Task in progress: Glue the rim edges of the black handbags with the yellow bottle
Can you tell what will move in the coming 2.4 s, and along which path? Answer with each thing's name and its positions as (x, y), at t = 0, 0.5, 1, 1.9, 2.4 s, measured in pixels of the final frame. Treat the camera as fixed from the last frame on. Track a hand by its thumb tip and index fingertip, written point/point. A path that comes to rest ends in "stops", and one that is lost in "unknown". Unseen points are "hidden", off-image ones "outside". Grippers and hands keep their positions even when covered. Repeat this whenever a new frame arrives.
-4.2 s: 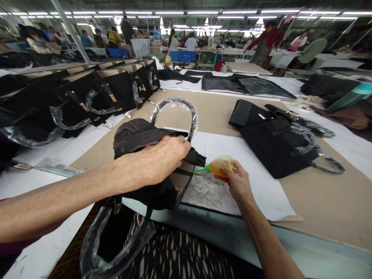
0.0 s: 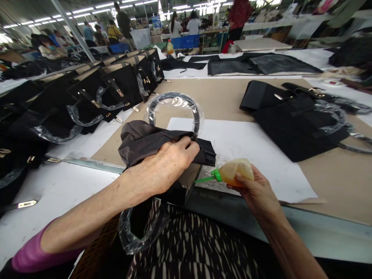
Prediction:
yellow glue bottle with green nozzle: (235, 172) (234, 177) (233, 186) (236, 182) (238, 190)
right hand: (235, 172)/(236, 165) (233, 175)/(233, 168) (232, 185)/(231, 174) (234, 181)/(233, 174) (237, 190)/(236, 180)

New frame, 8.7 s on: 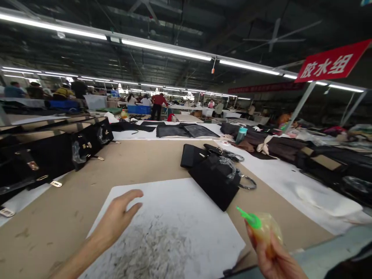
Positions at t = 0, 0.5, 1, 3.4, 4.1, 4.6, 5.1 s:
yellow glue bottle with green nozzle: (266, 232) (325, 252) outside (203, 169) (235, 189) (237, 192) (233, 190)
black handbag with plastic-wrapped handles: (216, 181) (219, 182) (229, 174) hidden (188, 241) (178, 238) (180, 236)
left hand: (141, 205)/(142, 198) (202, 172)/(198, 171) (216, 164)/(212, 162) unknown

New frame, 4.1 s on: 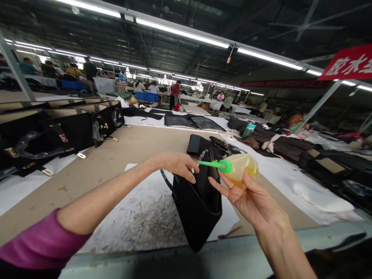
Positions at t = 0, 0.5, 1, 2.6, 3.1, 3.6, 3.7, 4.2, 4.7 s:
yellow glue bottle with green nozzle: (239, 168) (241, 170) (238, 169) (246, 162) (248, 161) (259, 170) (260, 172) (222, 167) (210, 158)
black handbag with plastic-wrapped handles: (196, 203) (191, 198) (192, 198) (206, 202) (202, 200) (197, 197) (176, 197) (133, 215) (134, 213)
left hand: (194, 180)/(198, 174) (149, 163)/(145, 167) (157, 158)/(174, 148) (200, 174)/(187, 155) unknown
right hand: (242, 168)/(236, 160) (241, 170)/(236, 160) (239, 165)/(234, 160) (246, 159)/(241, 156) (246, 156)/(243, 153) (258, 169)/(255, 164) (256, 174)/(253, 167) (220, 168)/(223, 159) (207, 158)/(213, 153)

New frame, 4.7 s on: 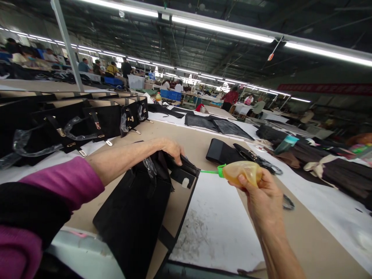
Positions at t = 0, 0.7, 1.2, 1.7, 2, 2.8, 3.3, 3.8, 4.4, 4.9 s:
yellow glue bottle with green nozzle: (242, 174) (235, 176) (233, 181) (229, 195) (224, 208) (215, 231) (206, 200) (200, 196) stops
black handbag with plastic-wrapped handles: (145, 213) (147, 214) (148, 213) (149, 210) (150, 207) (150, 206) (149, 173) (141, 180) (137, 187) (137, 190)
left hand: (179, 166)/(181, 168) (179, 167)/(181, 168) (179, 168)/(182, 169) (180, 168)/(182, 169) (180, 168)/(183, 169) (178, 164)/(180, 165) (166, 150)/(167, 152) (165, 159)/(165, 159) (164, 164)/(164, 165) (162, 169)/(163, 168)
right hand: (239, 174)/(246, 169) (232, 177)/(239, 170) (231, 182)/(237, 175) (226, 195)/(231, 188) (222, 207)/(225, 200) (216, 229)/(216, 218) (205, 204)/(210, 194) (197, 200)/(204, 189) (198, 192)/(203, 186) (196, 195)/(201, 189)

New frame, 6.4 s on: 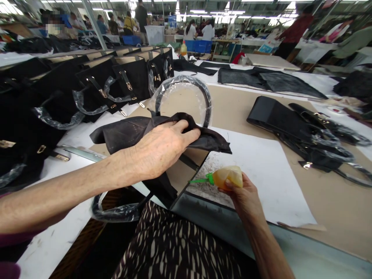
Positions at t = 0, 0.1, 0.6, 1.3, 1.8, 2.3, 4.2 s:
yellow glue bottle with green nozzle: (227, 178) (226, 179) (222, 191) (224, 195) (226, 201) (220, 205) hidden
black handbag with plastic-wrapped handles: (164, 161) (164, 162) (166, 160) (166, 160) (165, 161) (165, 161) (173, 110)
left hand: (181, 142)/(192, 139) (182, 141)/(192, 139) (186, 140)/(195, 138) (186, 138)/(194, 135) (188, 141)/(195, 137) (191, 142)/(195, 137) (204, 96)/(214, 97)
right hand: (225, 179)/(228, 171) (224, 182)/(227, 173) (218, 194)/(221, 182) (220, 196)/(222, 185) (222, 200)/(224, 190) (217, 205)/(220, 192) unknown

